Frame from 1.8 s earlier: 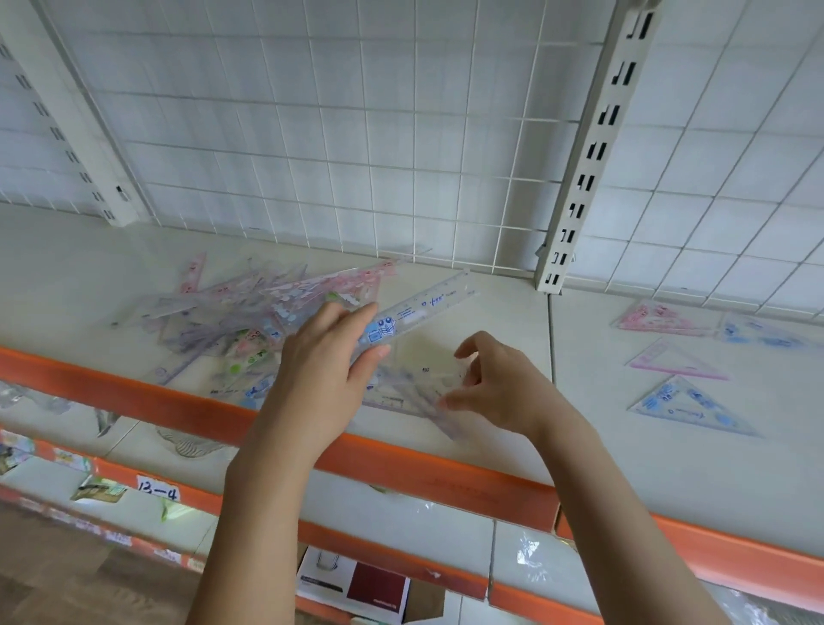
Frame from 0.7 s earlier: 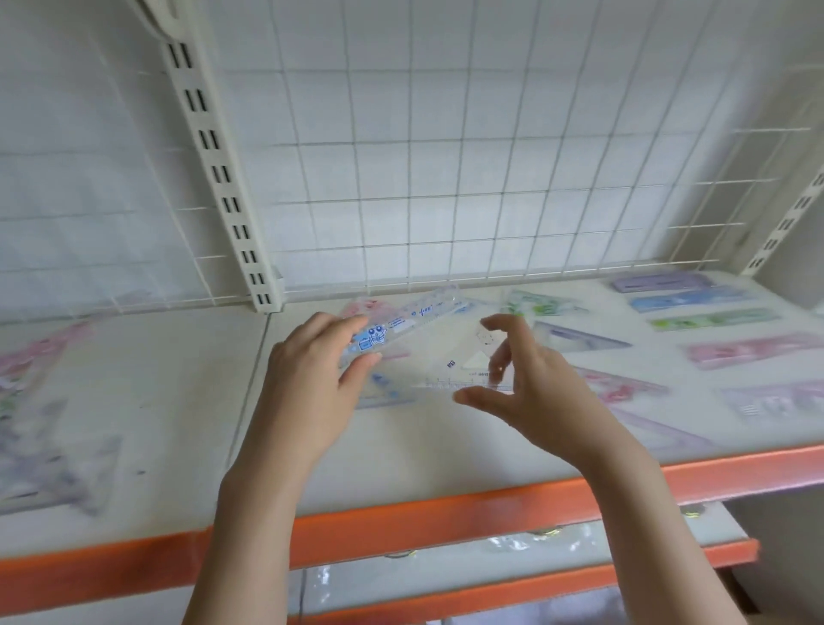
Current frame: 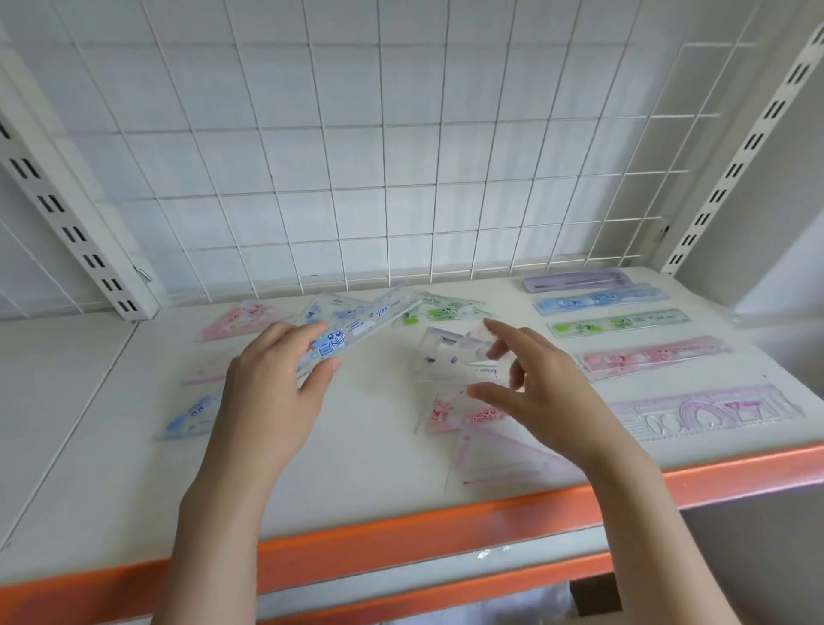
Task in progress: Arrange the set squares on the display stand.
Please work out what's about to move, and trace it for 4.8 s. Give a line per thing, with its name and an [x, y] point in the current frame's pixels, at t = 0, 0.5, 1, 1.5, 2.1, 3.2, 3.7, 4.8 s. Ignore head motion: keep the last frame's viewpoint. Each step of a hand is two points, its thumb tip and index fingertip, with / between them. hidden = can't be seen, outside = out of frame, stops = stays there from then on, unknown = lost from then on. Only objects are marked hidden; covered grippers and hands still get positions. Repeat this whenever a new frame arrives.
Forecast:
blue patterned ruler: [358, 327] [291, 314] [181, 329] [153, 368] [318, 333] [616, 293] [597, 299] [597, 299]
clear set square: [463, 361] [438, 344] [247, 395] [174, 484] [201, 490] stops
left hand: [328, 360]/[321, 327] [257, 344]/[258, 310] [134, 364]/[126, 328] [98, 415]/[92, 377] [288, 366]/[286, 340] [612, 295]/[614, 269] [550, 308]/[544, 282] outside
right hand: [465, 384]/[477, 314] [436, 352]/[450, 299] [236, 415]/[253, 346] [133, 521]/[180, 432] [389, 374]/[401, 351] [748, 342]/[744, 327] [609, 322]/[605, 303] outside

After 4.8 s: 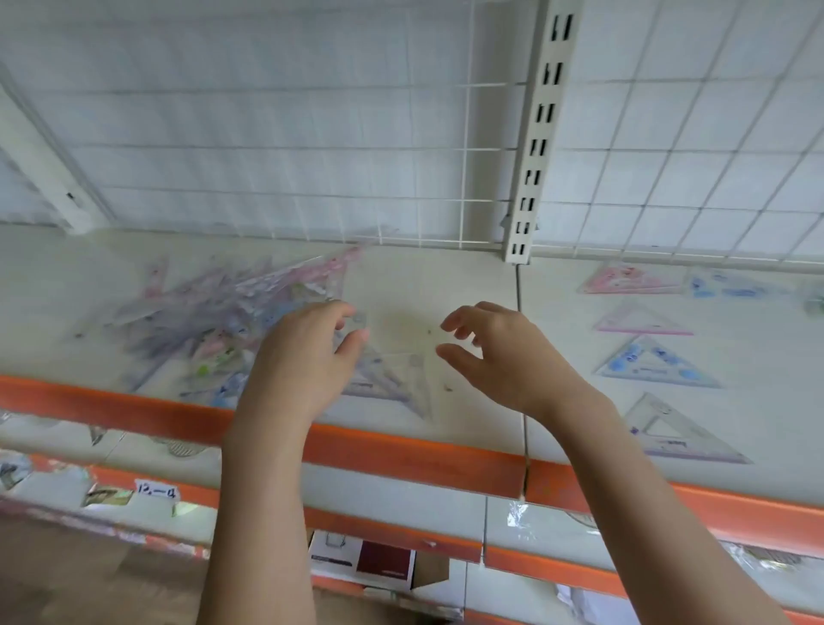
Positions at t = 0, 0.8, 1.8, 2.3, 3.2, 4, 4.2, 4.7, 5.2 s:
clear purple-edged set square: [393, 376] [450, 382] [483, 394] [467, 383] [672, 365] [650, 438] stops
blue patterned long set square: hidden [312, 367] [360, 372] [372, 381] [531, 306] [607, 303] [657, 296] [741, 274] [713, 285]
left hand: [363, 326]/[352, 306] [331, 369]/[306, 325] [386, 381]/[342, 319] [378, 390]/[354, 323] [506, 283]/[521, 260] [634, 322]/[598, 246] [696, 315]/[661, 246] [777, 286]/[749, 237] [734, 288]/[706, 246]
right hand: [436, 343]/[437, 323] [417, 369]/[422, 359] [469, 366]/[445, 353] [463, 368]/[454, 362] [677, 357]/[692, 354] [716, 398]/[710, 391] [786, 395]/[775, 390] outside outside

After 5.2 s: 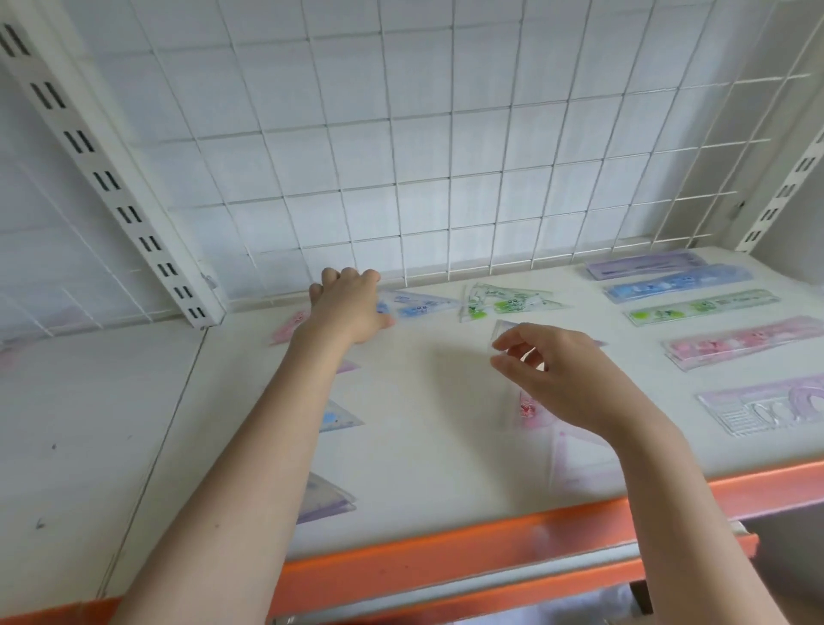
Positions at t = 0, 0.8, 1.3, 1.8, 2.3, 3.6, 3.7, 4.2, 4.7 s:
clear set square: hidden hidden outside outside [37, 446] [122, 417] [147, 406] [308, 397] [263, 508]
clear set square: hidden hidden hidden outside outside outside outside [108, 387] [151, 443]
left hand: [395, 311]/[375, 274] [16, 455]/[20, 421] outside outside outside outside outside [131, 367]/[131, 370] [162, 427]/[156, 393]
right hand: [494, 353]/[490, 347] [87, 454]/[100, 431] outside outside [13, 437]/[15, 441] [108, 395]/[113, 400] [135, 388]/[140, 380] [309, 370]/[283, 371] [261, 465]/[256, 454]

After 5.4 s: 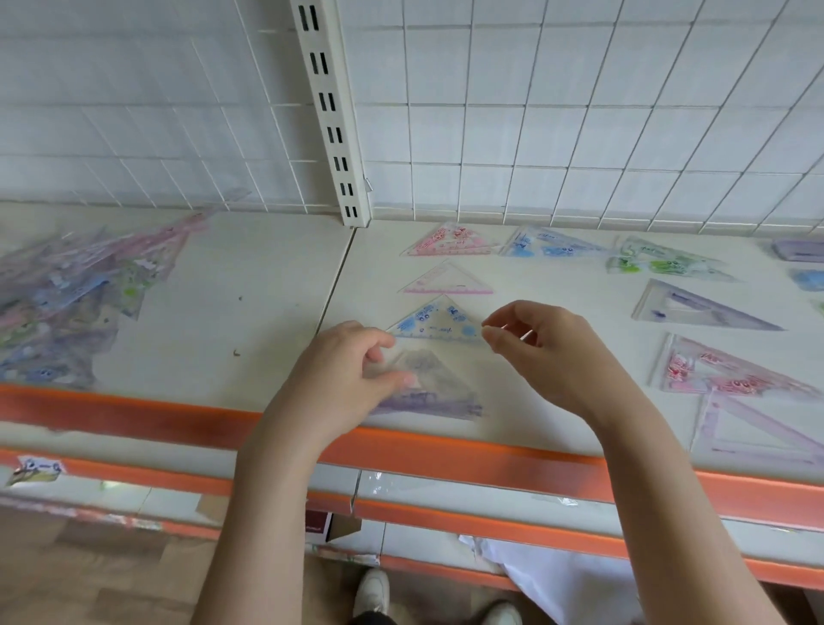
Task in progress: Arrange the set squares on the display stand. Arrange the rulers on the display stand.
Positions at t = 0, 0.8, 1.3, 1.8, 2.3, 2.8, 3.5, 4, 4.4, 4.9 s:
clear set square: [418, 385] [394, 388] stops
pink patterned ruler: hidden [152, 239] [152, 239] [139, 243] [124, 253] [134, 267] [176, 285] [202, 298] [201, 245] [200, 219]
pink patterned ruler: hidden hidden hidden hidden hidden hidden [111, 276] [184, 279] [193, 284] [186, 225]
left hand: [412, 364]/[397, 329] [115, 308]/[120, 286] [55, 283]/[61, 269] [27, 278]/[29, 261] [29, 268]/[33, 254] [37, 279]/[43, 264] [100, 253]/[109, 236] [178, 271]/[199, 257] [186, 292]/[193, 271] [182, 235]/[170, 233]
right hand: [488, 323]/[481, 330] [187, 309]/[191, 313] [189, 229]/[167, 218] [194, 221]/[187, 221] [152, 248]/[148, 236] [148, 277]/[171, 247] [200, 309]/[223, 280] [243, 312]/[234, 310] [251, 280]/[233, 278] [246, 272]/[223, 272]

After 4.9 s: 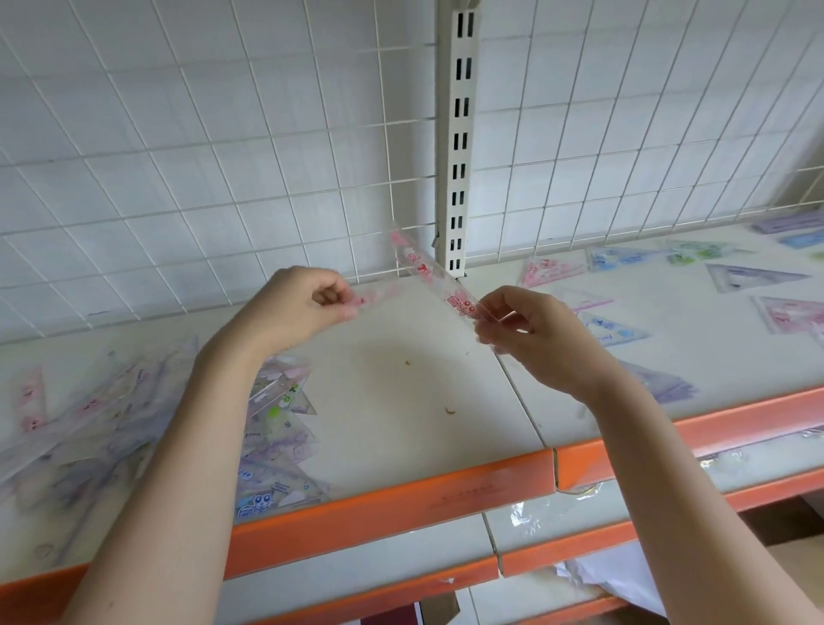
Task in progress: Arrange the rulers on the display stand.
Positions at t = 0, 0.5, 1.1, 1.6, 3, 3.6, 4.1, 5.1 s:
pink patterned ruler: [438, 280] [608, 220] outside outside outside outside outside hidden
pink patterned ruler: [367, 298] [563, 215] outside outside outside outside outside outside
left hand: [359, 310]/[356, 309] [479, 242]/[502, 221] [791, 268]/[802, 272] [798, 274]/[722, 195] outside outside outside [701, 325]/[674, 312]
right hand: [477, 320]/[474, 322] [627, 280]/[625, 285] outside outside outside outside outside [771, 297]/[746, 280]

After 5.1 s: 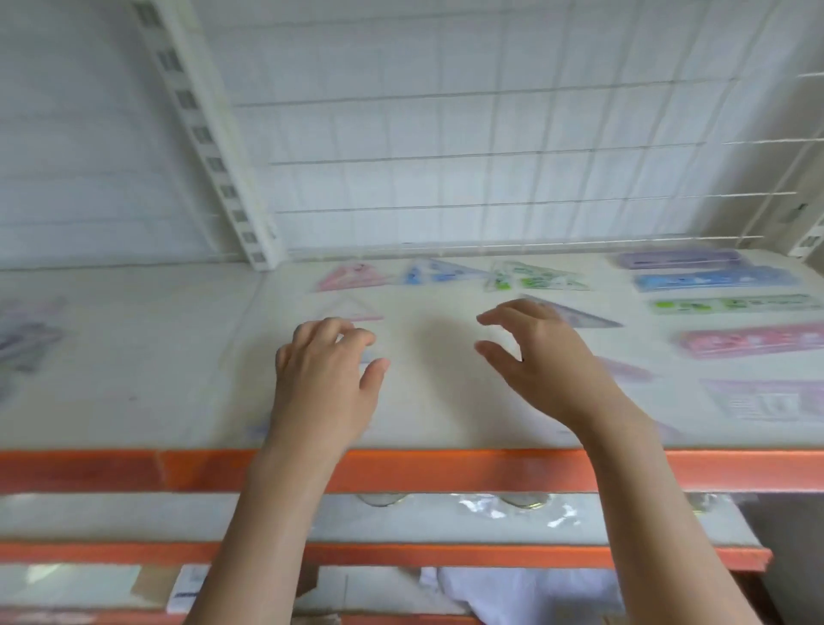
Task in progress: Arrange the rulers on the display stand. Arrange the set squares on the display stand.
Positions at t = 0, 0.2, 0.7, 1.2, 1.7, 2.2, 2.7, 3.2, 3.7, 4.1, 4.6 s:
pink patterned set square: hidden hidden hidden [45, 328] [45, 328] [35, 330] [58, 319] [86, 329] [105, 335] [243, 368] [436, 433]
blue patterned set square: hidden hidden hidden hidden hidden hidden outside outside outside [102, 349] [300, 404]
left hand: [381, 359]/[371, 340] [244, 385]/[234, 359] [87, 398]/[89, 373] outside outside outside outside outside outside [75, 327]/[110, 321] [292, 382]/[296, 386]
right hand: [478, 342]/[477, 318] [354, 360]/[362, 334] [186, 370]/[204, 342] [51, 379]/[74, 342] outside/[32, 307] [25, 328]/[25, 321] [29, 318]/[42, 287] [66, 351]/[63, 297] [81, 357]/[73, 302] [218, 401]/[223, 338] [417, 485]/[455, 417]

